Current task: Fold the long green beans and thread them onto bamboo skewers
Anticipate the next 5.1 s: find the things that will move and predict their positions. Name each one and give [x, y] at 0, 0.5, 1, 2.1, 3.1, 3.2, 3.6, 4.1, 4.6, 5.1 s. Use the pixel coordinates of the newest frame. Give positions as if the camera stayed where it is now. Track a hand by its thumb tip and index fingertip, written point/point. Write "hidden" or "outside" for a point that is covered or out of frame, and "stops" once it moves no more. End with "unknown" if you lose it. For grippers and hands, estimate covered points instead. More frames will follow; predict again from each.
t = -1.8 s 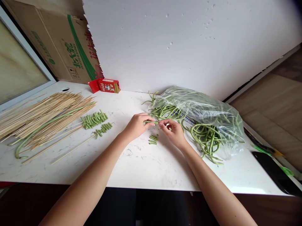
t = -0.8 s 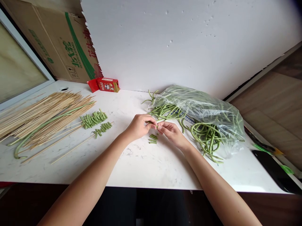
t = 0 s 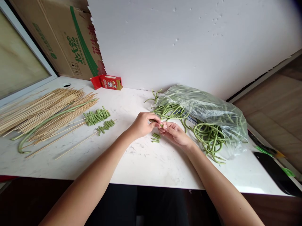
green bean length: [155, 121] [150, 116] [150, 118] [153, 122] [157, 122] [157, 122] [156, 122] [147, 114] [148, 113] [160, 119]
short green bean piece: hidden hidden hidden hidden hidden hidden hidden [167, 123] [160, 129] [159, 132]
short green bean piece: hidden [162, 125] [159, 126] [158, 133] stops
left hand: [159, 124]/[162, 125] [153, 116]/[155, 118] [155, 119]/[157, 119] [160, 124]/[160, 122] [161, 122]/[162, 123] [160, 122]/[162, 124] [159, 123]/[161, 124] [150, 114]/[152, 115] [155, 113]/[153, 115] [163, 120]/[159, 117]
right hand: [164, 126]/[161, 130] [163, 127]/[162, 127] [161, 128]/[159, 129] [171, 124]/[168, 125] [164, 124]/[162, 125] [164, 125]/[162, 126] [164, 126]/[162, 127] [168, 124]/[166, 127] [163, 123]/[159, 130] [165, 121]/[164, 120]

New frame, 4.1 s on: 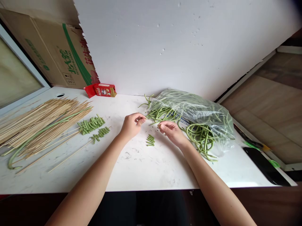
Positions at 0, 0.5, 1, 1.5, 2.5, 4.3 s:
green bean length: [140, 119] [141, 118] [152, 123] [149, 126] [145, 122] hidden
short green bean piece: [159, 126] [153, 133] [152, 135] stops
left hand: [143, 119]/[145, 119] [147, 118]/[145, 119] [155, 124]/[152, 121] [155, 128]/[153, 129] [153, 123]/[149, 124] [82, 153]/[79, 151]
right hand: [160, 127]/[158, 130] [155, 127]/[152, 133] [157, 125]/[156, 124] [155, 128]/[155, 131] [160, 128]/[160, 128] unknown

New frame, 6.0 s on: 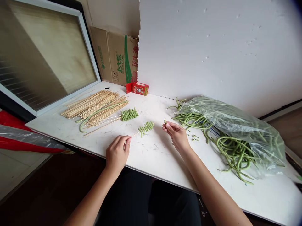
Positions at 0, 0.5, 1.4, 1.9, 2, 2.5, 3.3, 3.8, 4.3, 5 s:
green bean length: [165, 123] [164, 123] [161, 125] [160, 126] [160, 125] [161, 125] [160, 125] [160, 126] [160, 127] [159, 128]
right hand: [166, 125]/[165, 123] [166, 124]/[164, 125] [163, 126]/[160, 127] [163, 126]/[160, 127] [163, 126]/[160, 127] [162, 126]/[160, 127] [162, 126]/[160, 127] [162, 127]/[161, 128] [161, 128]/[160, 129] [160, 129]/[159, 130]

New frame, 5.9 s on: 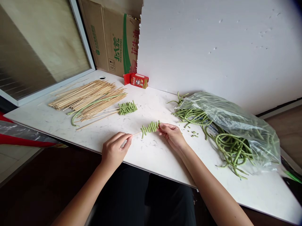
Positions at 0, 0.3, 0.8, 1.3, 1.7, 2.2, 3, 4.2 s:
short green bean piece: hidden hidden [178, 132] [180, 132] [173, 121] [163, 122] stops
right hand: [160, 125]/[159, 126] [159, 125]/[158, 126] [175, 117]/[171, 121] [181, 134]/[181, 131] [173, 124]/[172, 124] [166, 122]/[163, 123] stops

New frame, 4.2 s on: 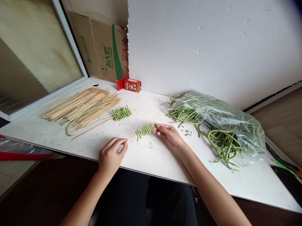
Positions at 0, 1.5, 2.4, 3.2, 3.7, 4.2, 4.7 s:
bamboo skewer with bean pieces: [134, 136] [147, 122] [147, 123] [147, 123] [121, 111] [111, 115] [111, 115]
short green bean piece: [155, 125] [167, 119] [166, 121] [165, 120] [139, 104] [129, 107] [129, 107]
left hand: [126, 142]/[127, 141] [139, 125]/[140, 126] [140, 126]/[141, 127] [140, 125]/[141, 127] [113, 117]/[114, 117] [104, 116]/[105, 117] [104, 113]/[104, 115]
right hand: [158, 125]/[155, 127] [168, 118]/[167, 119] [167, 120]/[166, 121] [167, 119]/[165, 121] stops

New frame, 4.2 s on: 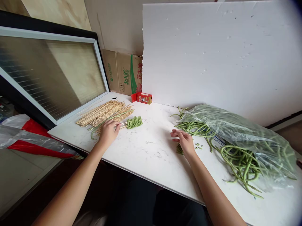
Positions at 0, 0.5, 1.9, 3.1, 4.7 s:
bamboo skewer with bean pieces: [126, 124] [126, 124] [126, 124] [130, 131] [127, 131]
short green bean piece: [141, 119] [141, 118] [141, 119] [145, 128] [145, 128]
left hand: [120, 125]/[120, 126] [120, 123]/[120, 124] [122, 124]/[123, 123] [126, 133]/[127, 134] [110, 113]/[110, 113]
right hand: [176, 129]/[173, 131] [176, 130]/[173, 133] [174, 130]/[171, 133] [174, 130]/[171, 134] [187, 127]/[184, 126]

